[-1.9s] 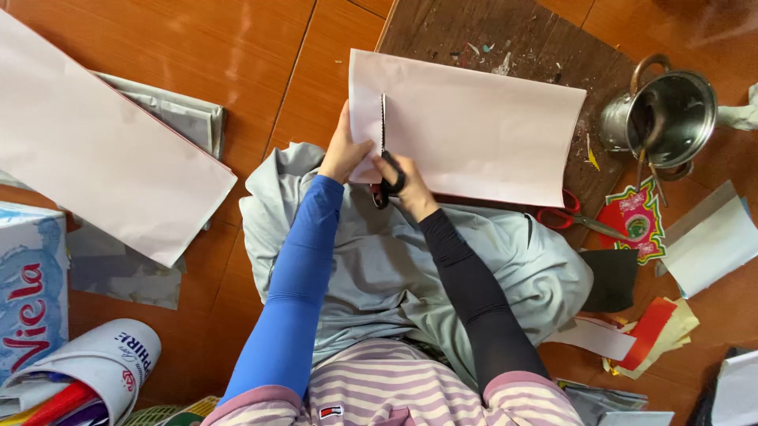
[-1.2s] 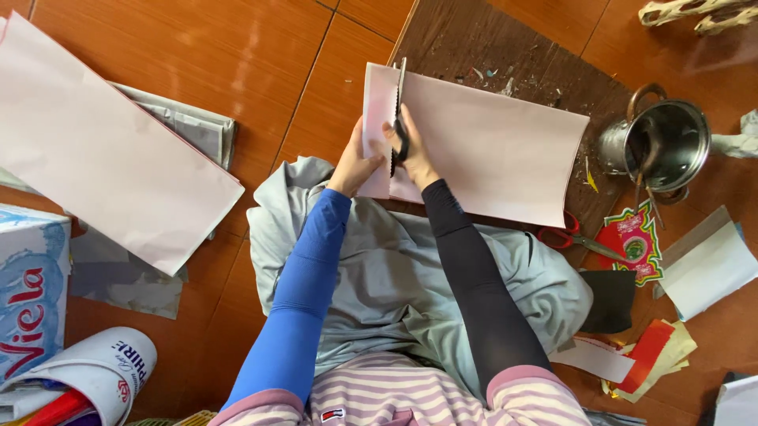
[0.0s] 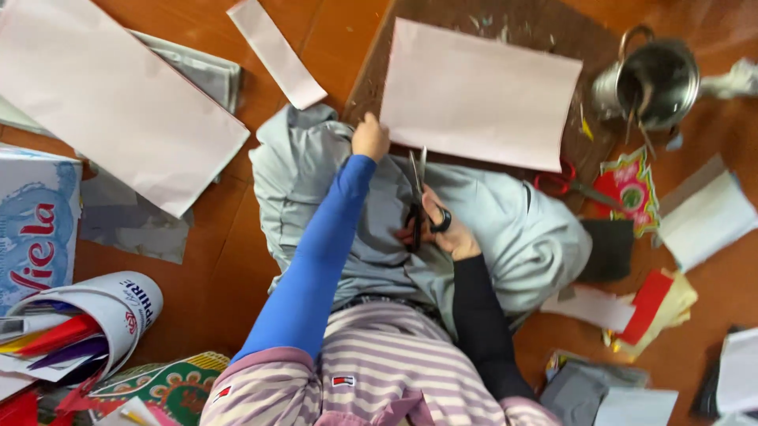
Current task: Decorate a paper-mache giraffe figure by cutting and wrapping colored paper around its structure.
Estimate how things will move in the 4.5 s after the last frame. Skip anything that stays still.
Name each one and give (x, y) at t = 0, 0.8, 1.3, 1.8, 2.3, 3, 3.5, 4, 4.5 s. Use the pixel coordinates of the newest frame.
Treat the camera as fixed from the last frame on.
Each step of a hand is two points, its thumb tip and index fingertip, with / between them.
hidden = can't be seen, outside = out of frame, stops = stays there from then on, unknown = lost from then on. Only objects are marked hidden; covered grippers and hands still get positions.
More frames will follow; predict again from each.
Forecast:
black-handled pinking shears: (422, 204) (419, 190) (413, 174) (411, 171) (407, 156) (401, 140) (401, 116) (398, 103) (410, 118)
stack of pale pink paper sheets: (480, 95) (485, 89) (481, 97) (475, 107) (471, 114) (464, 119) (466, 116) (462, 118) (479, 133)
pink zigzag-edged paper strip: hidden hidden hidden hidden hidden hidden hidden (398, 78) (362, 61)
left hand: (386, 126)/(372, 120) (395, 123)/(383, 100) (396, 126)/(381, 99) (396, 132)/(382, 94) (392, 129)/(381, 85) (388, 134)/(368, 92) (390, 129)/(372, 92) (383, 138)/(366, 109) (349, 117)/(328, 77)
right hand: (429, 193)/(417, 180) (420, 199)/(419, 178) (398, 182)/(410, 155) (398, 175)/(406, 148) (403, 160)/(403, 145) (387, 143)/(397, 122) (387, 119)/(401, 98) (384, 108)/(399, 86) (393, 123)/(411, 98)

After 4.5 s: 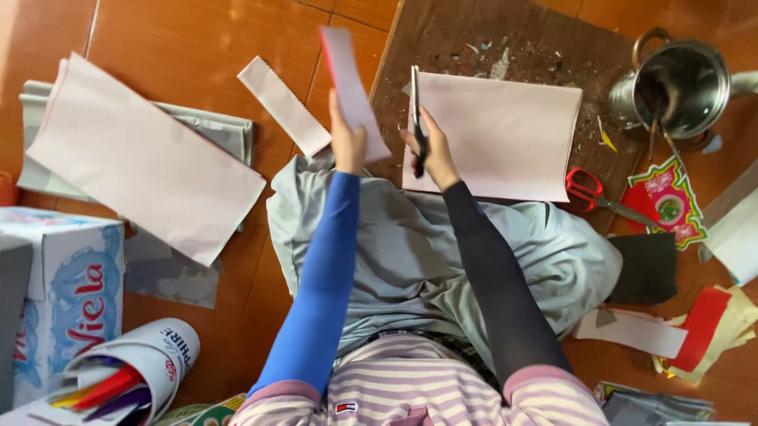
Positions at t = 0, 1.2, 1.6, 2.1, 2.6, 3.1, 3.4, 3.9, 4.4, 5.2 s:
black-handled pinking shears: (418, 125) (447, 201) (446, 203) (447, 184) (436, 206) (433, 190) (431, 176) (426, 155) (430, 129) (434, 127)
stack of pale pink paper sheets: (494, 137) (492, 103) (494, 89) (504, 102) (488, 116) (482, 128) (484, 138) (480, 144) (485, 139) (490, 147)
pink zigzag-edged paper strip: (353, 95) (251, 95) stops
left hand: (357, 126)/(332, 88) (422, 141)/(403, 132) (411, 119)/(405, 109) (429, 140)/(423, 119) (417, 138)/(407, 100) (417, 148)/(403, 110) (417, 157)/(407, 120) (416, 161)/(407, 127) (416, 166)/(407, 128) (420, 169)/(409, 133)
right hand: (401, 133)/(419, 103) (434, 203)/(444, 184) (451, 204)/(438, 180) (444, 189)/(446, 165) (426, 212)/(437, 180) (425, 193)/(429, 165) (418, 181)/(425, 157) (413, 157)/(427, 137) (417, 135)/(430, 113) (415, 133)/(440, 104)

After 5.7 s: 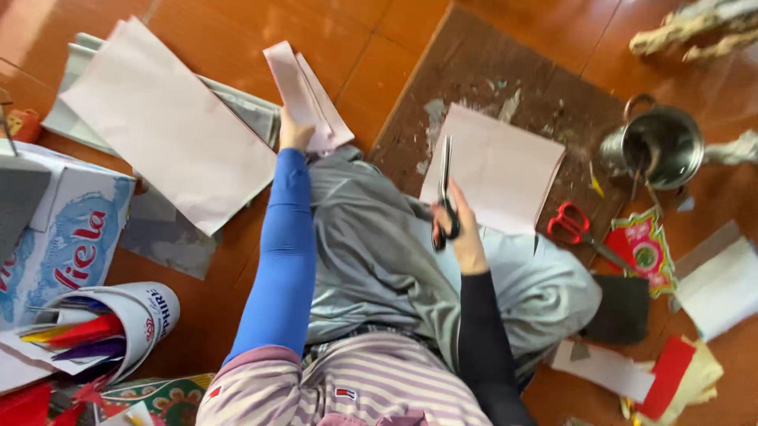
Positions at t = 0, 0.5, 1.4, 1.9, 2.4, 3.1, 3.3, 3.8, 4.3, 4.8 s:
black-handled pinking shears: (445, 199) (415, 230) (419, 234) (414, 214) (416, 206) (413, 204) (421, 190) (426, 176) (427, 155) (428, 143)
stack of pale pink paper sheets: (493, 169) (493, 169) (451, 147) (451, 135) (455, 135) (454, 149) (459, 153) (463, 160) stops
pink zigzag-edged paper strip: (296, 92) (252, 134) stops
left hand: (311, 119)/(297, 99) (394, 185)/(383, 186) (399, 169)/(395, 160) (406, 166)/(399, 147) (407, 166)/(401, 147) (406, 171)/(396, 134) (408, 174)/(399, 137) (412, 185)/(404, 151) (414, 184)/(405, 150) (414, 186)/(402, 155)
right hand: (434, 208)/(447, 176) (413, 235)/(415, 221) (410, 238)/(422, 212) (406, 217)/(415, 198) (396, 212)/(409, 183) (402, 205)/(414, 183) (407, 193)/(417, 174) (411, 176)/(422, 158) (410, 154)/(432, 136) (410, 146)/(434, 125)

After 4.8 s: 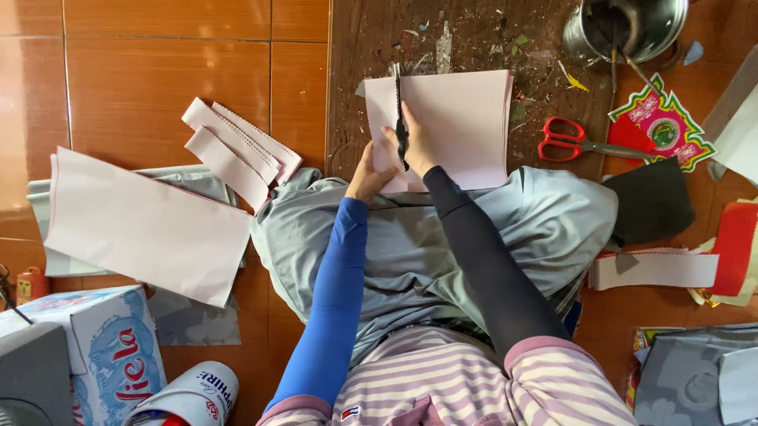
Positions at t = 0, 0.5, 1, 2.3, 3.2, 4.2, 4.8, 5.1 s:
black-handled pinking shears: (400, 121) (489, 107) (514, 120) (428, 178) (403, 188) (397, 167) (402, 148) (407, 120)
stack of pale pink paper sheets: (441, 131) (465, 121) (468, 127) (391, 95) (407, 93) (408, 113) (416, 126) (418, 123)
pink zigzag-edged paper strip: (384, 133) (248, 131) (208, 145) stops
left hand: (397, 169)/(378, 139) (262, 150)/(208, 138) (415, 167)/(403, 163) (373, 140)/(360, 117) (383, 141)/(362, 112) (384, 149)/(361, 111) (392, 155)/(373, 117) (395, 157)/(379, 120)
right hand: (383, 129)/(403, 100) (471, 111)/(480, 113) (498, 116)/(513, 119) (426, 194)/(430, 159) (386, 196)/(400, 167) (380, 173)/(390, 146) (384, 151)/(401, 125) (391, 126)/(406, 106)

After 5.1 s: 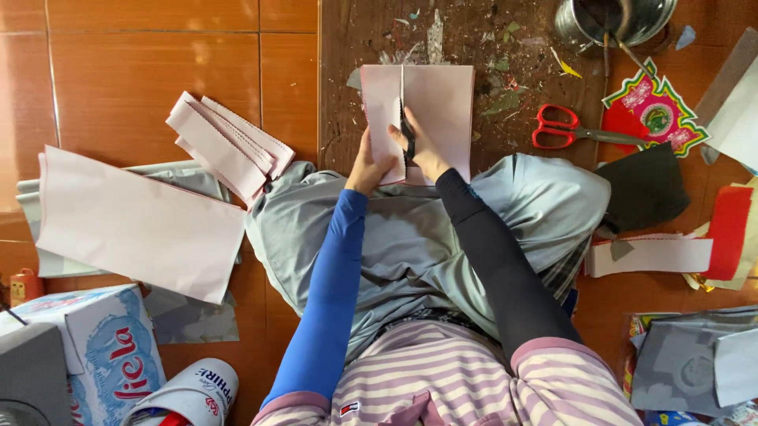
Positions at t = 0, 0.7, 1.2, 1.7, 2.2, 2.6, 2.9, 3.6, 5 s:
black-handled pinking shears: (405, 121) (402, 119) (460, 164) (447, 168) (440, 161) (439, 155) (435, 174) (400, 211) (409, 171)
stack of pale pink paper sheets: (418, 123) (419, 129) (449, 170) (430, 152) (418, 147) (403, 142) (358, 119) (372, 123) (407, 148)
pink zigzag-edged paper strip: hidden (384, 128) (248, 129) (215, 170) stops
left hand: (394, 158)/(377, 122) (393, 164)/(374, 126) (269, 152)/(232, 123) (408, 180)/(393, 176) (405, 187)/(393, 169) (398, 186)/(384, 164) (373, 160)/(353, 145) (378, 169)/(360, 154) (398, 188)/(386, 160)
right hand: (390, 127)/(404, 107) (385, 125)/(405, 95) (444, 173)/(453, 139) (433, 184)/(452, 176) (426, 179)/(445, 163) (429, 175)/(450, 147) (420, 196)/(437, 159) (385, 220)/(393, 187) (397, 176)/(406, 155)

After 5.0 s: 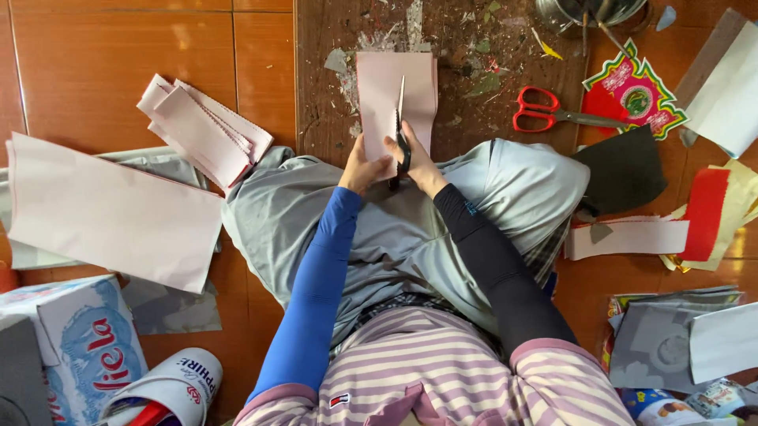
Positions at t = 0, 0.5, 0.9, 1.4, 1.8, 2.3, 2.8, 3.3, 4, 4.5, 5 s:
black-handled pinking shears: (399, 136) (402, 119) (400, 118) (409, 110) (438, 112) (434, 142) (414, 160) (431, 154) (596, 319) (592, 312) (586, 304)
stack of pale pink paper sheets: (397, 112) (396, 113) (394, 110) (421, 109) (407, 105) (438, 102) (362, 71) hidden hidden hidden hidden
pink zigzag-edged paper strip: hidden hidden hidden (385, 117) (383, 125) (423, 123) (364, 80) (193, 113) (217, 107) stops
long red and pink paper strip: hidden hidden hidden hidden hidden hidden hidden hidden (253, 78) (308, 84) (353, 94)
left hand: (389, 156)/(376, 128) (388, 158)/(376, 128) (388, 157)/(377, 129) (395, 164)/(383, 132) (390, 142)/(370, 101) (414, 148)/(398, 132) (347, 105)/(345, 77) (226, 122)/(207, 104) (297, 79)/(297, 78) (351, 95)/(346, 85) (361, 101)/(363, 95)
right hand: (387, 139)/(396, 121) (388, 130)/(400, 103) (384, 129)/(400, 99) (390, 120)/(413, 84) (420, 116)/(430, 116) (428, 141)/(432, 150) (415, 152)/(420, 163) (427, 147)/(431, 157) (580, 291)/(605, 283) (589, 247)/(604, 239) (413, 151)/(430, 113)

